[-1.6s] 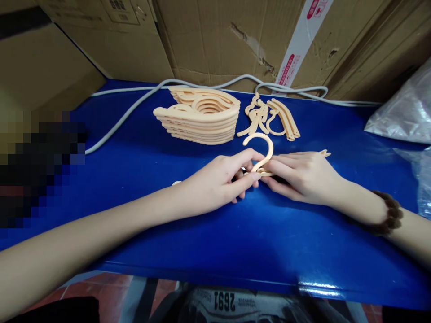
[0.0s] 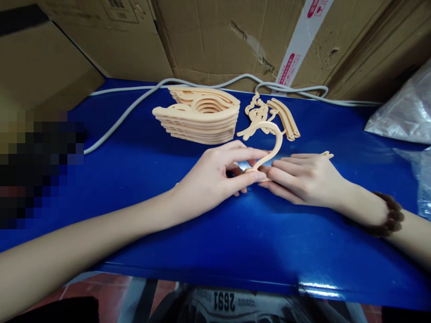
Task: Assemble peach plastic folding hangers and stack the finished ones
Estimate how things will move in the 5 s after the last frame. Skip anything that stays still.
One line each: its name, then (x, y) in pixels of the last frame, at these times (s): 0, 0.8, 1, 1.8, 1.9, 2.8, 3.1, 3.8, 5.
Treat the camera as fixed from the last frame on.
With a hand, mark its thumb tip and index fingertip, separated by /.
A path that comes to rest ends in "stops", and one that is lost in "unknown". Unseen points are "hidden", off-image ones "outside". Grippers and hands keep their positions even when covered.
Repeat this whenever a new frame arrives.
peach folding hanger body with hook: (259, 170) (260, 169) (260, 169) (261, 172) (260, 171) (260, 169) (263, 167) (266, 174) (274, 178)
left hand: (266, 177)/(274, 158) (270, 180)/(273, 171) (267, 184)/(267, 170) (266, 176)/(271, 173) (264, 171)/(271, 168) (256, 174)/(245, 171) (259, 173)/(244, 170) (263, 184)/(246, 181) (261, 193)/(258, 183)
right hand: (264, 183)/(265, 175) (268, 178)/(267, 170) (268, 178)/(267, 170) (263, 186)/(268, 180) (263, 184)/(265, 178) (264, 178)/(272, 174) (270, 176)/(274, 163) (272, 167)/(268, 165) (275, 157)/(269, 158)

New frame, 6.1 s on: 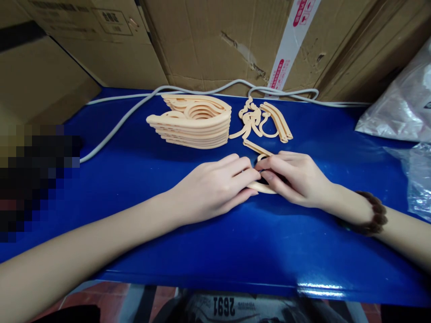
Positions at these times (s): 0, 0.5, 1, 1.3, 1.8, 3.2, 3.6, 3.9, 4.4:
peach folding hanger body with hook: (268, 182) (277, 173) (279, 165) (275, 171) (276, 176) (279, 177) (280, 186) (278, 181) (280, 176)
peach hanger extension piece: (241, 132) (241, 132) (241, 132) (241, 132) (241, 132) (246, 130) (241, 147) (238, 143) (243, 148)
peach hanger extension piece: (248, 128) (248, 128) (248, 128) (248, 128) (248, 128) (252, 128) (249, 147) (246, 139) (251, 149)
left hand: (256, 189)/(255, 181) (256, 181)/(264, 120) (252, 186)/(250, 148) (253, 187)/(251, 152) (254, 188)/(253, 157) (262, 179)/(255, 146) (259, 187)/(251, 175) (249, 184)/(251, 164) (245, 183)/(258, 178)
right hand: (264, 174)/(258, 174) (282, 175)/(274, 180) (269, 173)/(270, 167) (264, 178)/(267, 172) (264, 181)/(270, 179) (267, 184)/(270, 180) (266, 192)/(272, 188) (264, 187)/(270, 185) (264, 179)/(257, 168)

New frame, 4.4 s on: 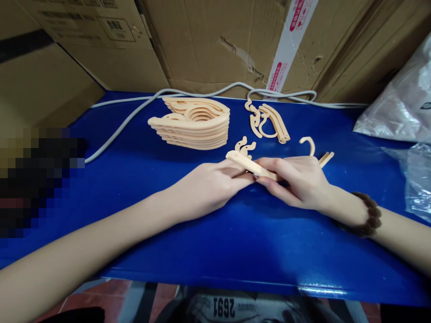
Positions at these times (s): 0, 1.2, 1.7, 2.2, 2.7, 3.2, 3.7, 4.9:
peach folding hanger body with hook: (276, 176) (283, 203) (287, 177) (272, 155) (271, 159) (275, 160) (278, 170) (306, 163)
peach hanger extension piece: (240, 149) (241, 167) (244, 164) (245, 167) (248, 171) (247, 169) (236, 166) (237, 172)
left hand: (243, 183)/(256, 178) (247, 177)/(252, 159) (242, 175)/(244, 168) (237, 172)/(253, 161) (236, 172)/(250, 171) (248, 175)/(249, 166) (246, 170)/(234, 173) (250, 176)/(243, 165)
right hand: (261, 179)/(254, 168) (274, 217)/(276, 232) (281, 189)/(288, 203) (272, 163)/(267, 175) (270, 170)/(265, 176) (272, 173)/(259, 167) (266, 187)/(256, 178) (265, 193)/(254, 177)

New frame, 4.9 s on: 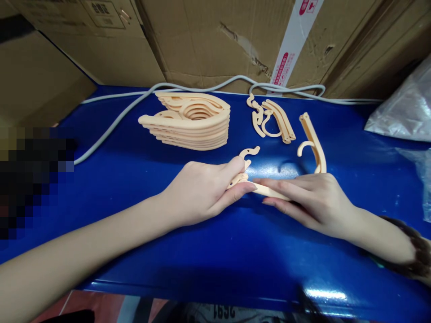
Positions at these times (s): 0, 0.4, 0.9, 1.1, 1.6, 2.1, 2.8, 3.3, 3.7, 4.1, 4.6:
peach folding hanger body with hook: (317, 169) (322, 169) (330, 171) (327, 171) (315, 173) (315, 173) (319, 187) (318, 181) (311, 188) (309, 169) (303, 164)
peach hanger extension piece: (238, 179) (240, 183) (238, 183) (238, 185) (238, 188) (221, 189) (194, 191) (186, 175) (175, 171) (198, 144) (249, 150)
left hand: (253, 183)/(244, 168) (253, 192)/(236, 185) (252, 195)/(236, 178) (253, 196)/(232, 180) (253, 201)/(227, 185) (252, 204)/(231, 193) (254, 222)/(235, 207) (242, 185)/(229, 180) (232, 205)/(224, 197) (239, 178)/(244, 174) (229, 165)/(256, 154)
right hand: (269, 200)/(257, 182) (270, 202)/(256, 184) (269, 199)/(258, 182) (270, 200)/(257, 183) (272, 203)/(257, 188) (269, 205)/(261, 196) (287, 161)/(289, 148) (278, 178)/(278, 151) (272, 195)/(278, 165) (293, 159)/(286, 132) (306, 153)/(291, 129)

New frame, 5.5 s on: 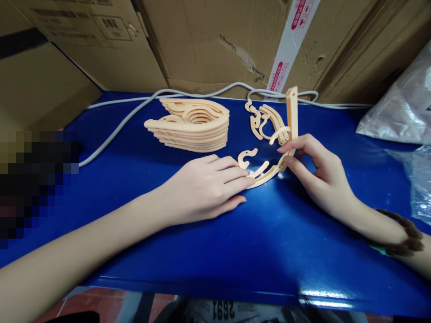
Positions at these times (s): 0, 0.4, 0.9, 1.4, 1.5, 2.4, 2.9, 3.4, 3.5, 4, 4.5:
peach folding hanger body with hook: (283, 161) (281, 170) (278, 186) (262, 227) (259, 228) (252, 180) (256, 183) (248, 175) stops
peach hanger extension piece: (256, 173) (256, 177) (256, 182) (256, 188) (255, 188) hidden hidden hidden hidden hidden hidden
peach hanger extension piece: (243, 161) (243, 161) (243, 161) (249, 170) (249, 170) (295, 168) (291, 166) (290, 170) (291, 171) (300, 177) (295, 182)
left hand: (245, 195)/(254, 181) (245, 191)/(255, 184) (254, 201)/(256, 198) (258, 220)/(251, 221) (255, 215)/(247, 216) (246, 158)/(242, 164) (271, 201)/(271, 177) (270, 192)/(262, 188) (270, 190)/(262, 188) (270, 189)/(264, 186) (269, 193)/(264, 185)
right hand: (285, 158)/(279, 152) (283, 168)/(277, 171) (279, 171)/(271, 166) (269, 168)/(262, 157) (270, 168)/(262, 156) (294, 171)/(290, 167) (294, 176)/(275, 162) (291, 175)/(282, 174) (292, 176)/(284, 178) (288, 184)/(288, 187) (289, 191)/(292, 189)

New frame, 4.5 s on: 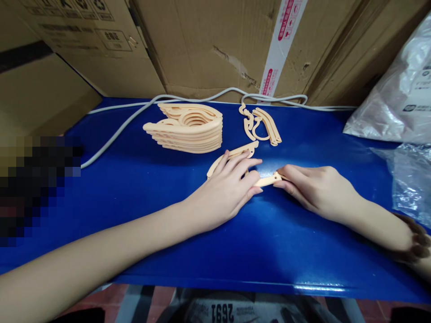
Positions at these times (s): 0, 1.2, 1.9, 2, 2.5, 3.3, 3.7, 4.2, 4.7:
peach folding hanger body with hook: (241, 170) (247, 181) (244, 191) (245, 187) (243, 189) (250, 188) (260, 193) (272, 189) (274, 176)
peach hanger extension piece: hidden hidden hidden hidden hidden (249, 157) (256, 161) (249, 177) (251, 175)
peach hanger extension piece: (283, 177) (293, 200) (285, 165) (279, 160) (264, 168) (264, 179) (273, 179) (251, 192) (253, 187)
left hand: (259, 188)/(257, 182) (261, 192)/(257, 190) (246, 169)/(251, 161) (246, 169)/(252, 162) (248, 171)/(252, 164) (235, 170)/(255, 173) (243, 175)/(261, 165) (262, 210)/(263, 159) (265, 200)/(268, 151)
right hand: (278, 185)/(282, 185) (277, 204)/(295, 203) (277, 203)/(274, 182) (277, 197)/(276, 177) (277, 196)/(266, 181) (288, 177)/(270, 183) (280, 179)/(276, 171) (273, 213)/(256, 179) (283, 171)/(285, 178)

